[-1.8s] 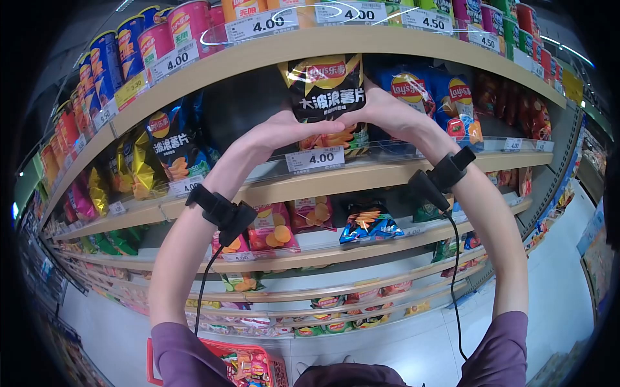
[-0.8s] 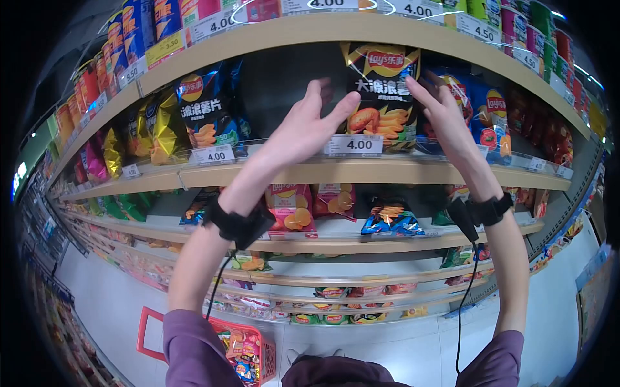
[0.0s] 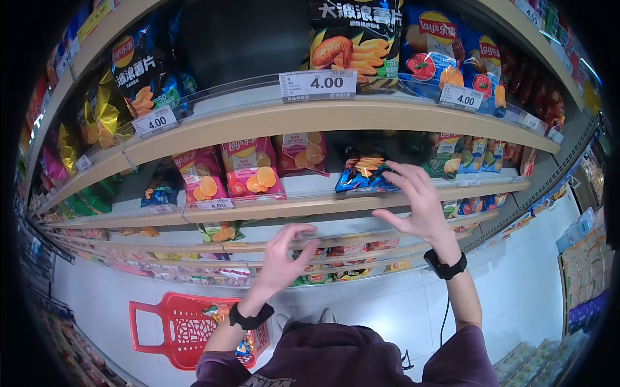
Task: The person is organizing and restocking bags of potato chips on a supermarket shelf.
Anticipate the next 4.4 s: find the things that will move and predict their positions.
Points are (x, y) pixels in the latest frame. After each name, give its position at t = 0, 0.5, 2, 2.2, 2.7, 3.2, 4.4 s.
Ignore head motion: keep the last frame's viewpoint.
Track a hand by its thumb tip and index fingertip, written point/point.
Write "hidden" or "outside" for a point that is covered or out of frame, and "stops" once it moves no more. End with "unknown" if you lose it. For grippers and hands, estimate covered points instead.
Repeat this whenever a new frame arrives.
blue and black Lay's chip bag: (366, 168) (376, 182) (280, 270) (263, 271) (248, 208) (212, 63) (234, 36)
left hand: (314, 244)/(311, 230) (338, 247)/(354, 242) (284, 285)/(275, 263) (246, 275)/(244, 260) (188, 253)/(194, 249) (203, 273)/(205, 268) (214, 289)/(216, 282)
right hand: (384, 205)/(391, 176) (408, 210)/(409, 212) (281, 289)/(288, 259) (261, 290)/(270, 261) (233, 248)/(266, 192) (195, 51)/(226, 47) (219, 18)/(241, 10)

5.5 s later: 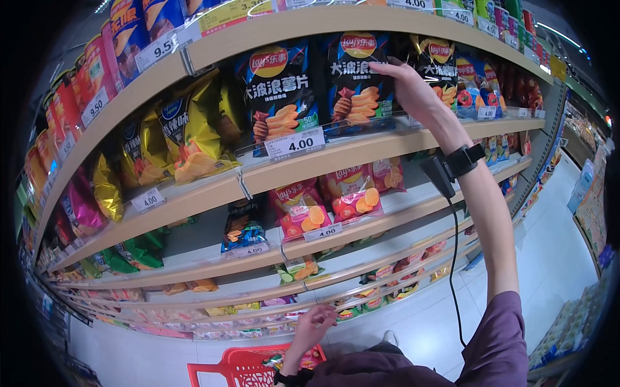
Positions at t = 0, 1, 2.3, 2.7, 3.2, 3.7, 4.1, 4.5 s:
blue and black Lay's chip bag: (243, 225) (243, 225) (243, 225) (243, 230) (243, 232) (245, 272) (304, 282) (314, 284)
left hand: (335, 316)/(334, 310) (325, 315)/(323, 308) (231, 225)/(234, 222) (225, 230)/(223, 244) (232, 227)/(221, 230) (252, 286)/(250, 271) (310, 303)/(299, 279) (304, 287)/(302, 279)
right hand: (375, 67)/(371, 59) (379, 73)/(388, 59) (360, 236)/(360, 221) (289, 265)/(286, 234) (271, 242)/(261, 234) (300, 314)/(296, 314) (306, 293)/(306, 267) (319, 273)/(320, 258)

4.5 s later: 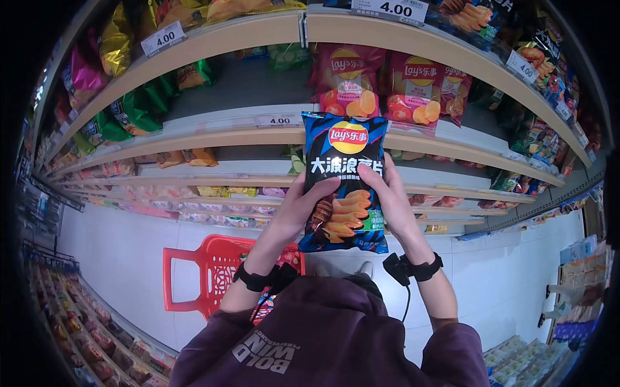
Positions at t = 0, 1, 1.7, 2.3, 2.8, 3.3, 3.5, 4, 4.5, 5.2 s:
blue and black Lay's chip bag: (345, 181) (347, 170) (348, 186) (350, 192) (374, 174) (364, 206) (377, 198) (540, 82) (526, 35) (520, 19)
left hand: (334, 180)/(332, 170) (339, 196)/(329, 164) (334, 190)/(328, 164) (336, 196)/(332, 168) (356, 213)/(352, 182) (367, 221)/(353, 192) (368, 207)/(356, 183) outside (527, 21)/outside (539, 33)/outside
right hand: (360, 168)/(361, 151) (363, 177)/(358, 157) (366, 180)/(362, 156) (371, 185)/(366, 161) (352, 221)/(373, 171) (365, 227)/(384, 185) (383, 226)/(401, 181) (555, 95)/(542, 63) (543, 41)/(524, 21) unknown

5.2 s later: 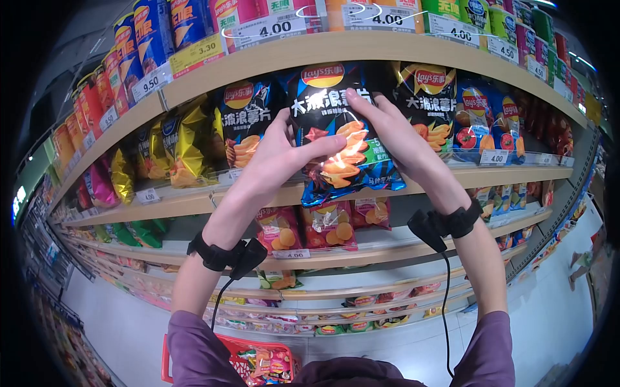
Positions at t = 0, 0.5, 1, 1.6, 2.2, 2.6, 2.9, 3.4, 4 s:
blue and black Lay's chip bag: (339, 131) (316, 105) (323, 111) (330, 107) (331, 106) (324, 114) stops
left hand: (344, 140)/(317, 119) (292, 90)/(306, 98) (306, 90)/(318, 97) (312, 102)/(309, 87) (318, 102)/(309, 86) (326, 122)/(287, 91) (328, 103)/(301, 93) (328, 103)/(328, 100) (337, 107)/(320, 93)
right hand: (353, 88)/(354, 105) (354, 96)/(339, 101) (341, 111)/(330, 116) (348, 106)/(337, 110) (354, 98)/(343, 98) (355, 92)/(342, 97) (351, 89)/(344, 91) (342, 87)/(347, 88) (339, 82)/(334, 83)

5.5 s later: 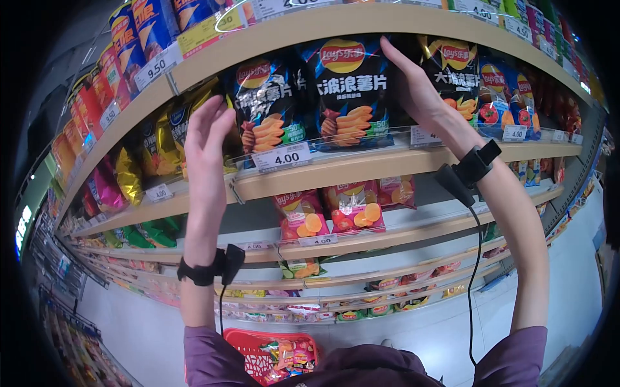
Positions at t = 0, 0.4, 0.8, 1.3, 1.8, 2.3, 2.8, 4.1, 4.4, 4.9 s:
blue and black Lay's chip bag: (265, 104) (265, 104) (265, 104) (267, 103) (268, 104) (266, 105) (278, 102) (281, 105) (276, 106) (275, 106)
left hand: (226, 113)/(220, 97) (201, 85)/(222, 85) (220, 80)/(247, 76) (232, 65)/(262, 68) (227, 65)/(261, 67) (222, 81)/(257, 82) (295, 124)/(288, 106) (267, 94)/(278, 89) (270, 98)/(281, 98) (270, 141)/(263, 102)
right hand: (385, 46)/(366, 47) (357, 88)/(371, 62) (359, 111)/(368, 67) (360, 111)/(362, 70) (356, 105)/(353, 76) (356, 103)/(350, 91) (356, 111)/(352, 92) (353, 82)/(347, 81) (341, 90)/(336, 85) (353, 120)/(349, 89)

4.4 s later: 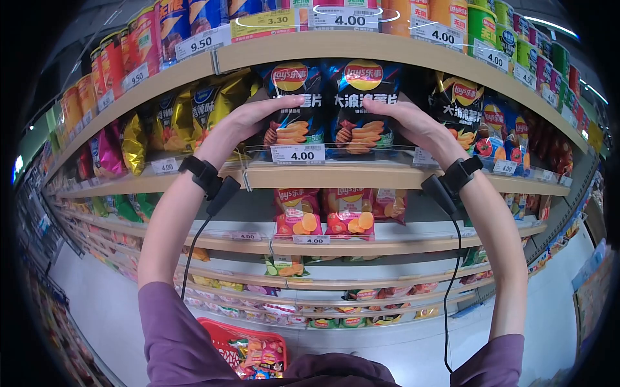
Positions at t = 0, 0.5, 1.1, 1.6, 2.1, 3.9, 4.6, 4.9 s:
blue and black Lay's chip bag: (293, 107) (291, 107) (290, 106) (291, 107) (291, 106) (292, 120) stops
left hand: (301, 99)/(307, 101) (295, 136)/(290, 101) (291, 113)/(285, 93) (291, 119)/(275, 92) (288, 122)/(265, 94) (267, 380)/(267, 383) outside outside
right hand: (366, 105)/(359, 99) (370, 132)/(368, 106) (382, 95)/(380, 87) (371, 116)/(383, 84) (391, 90)/(387, 83) (398, 375)/(396, 373) outside outside

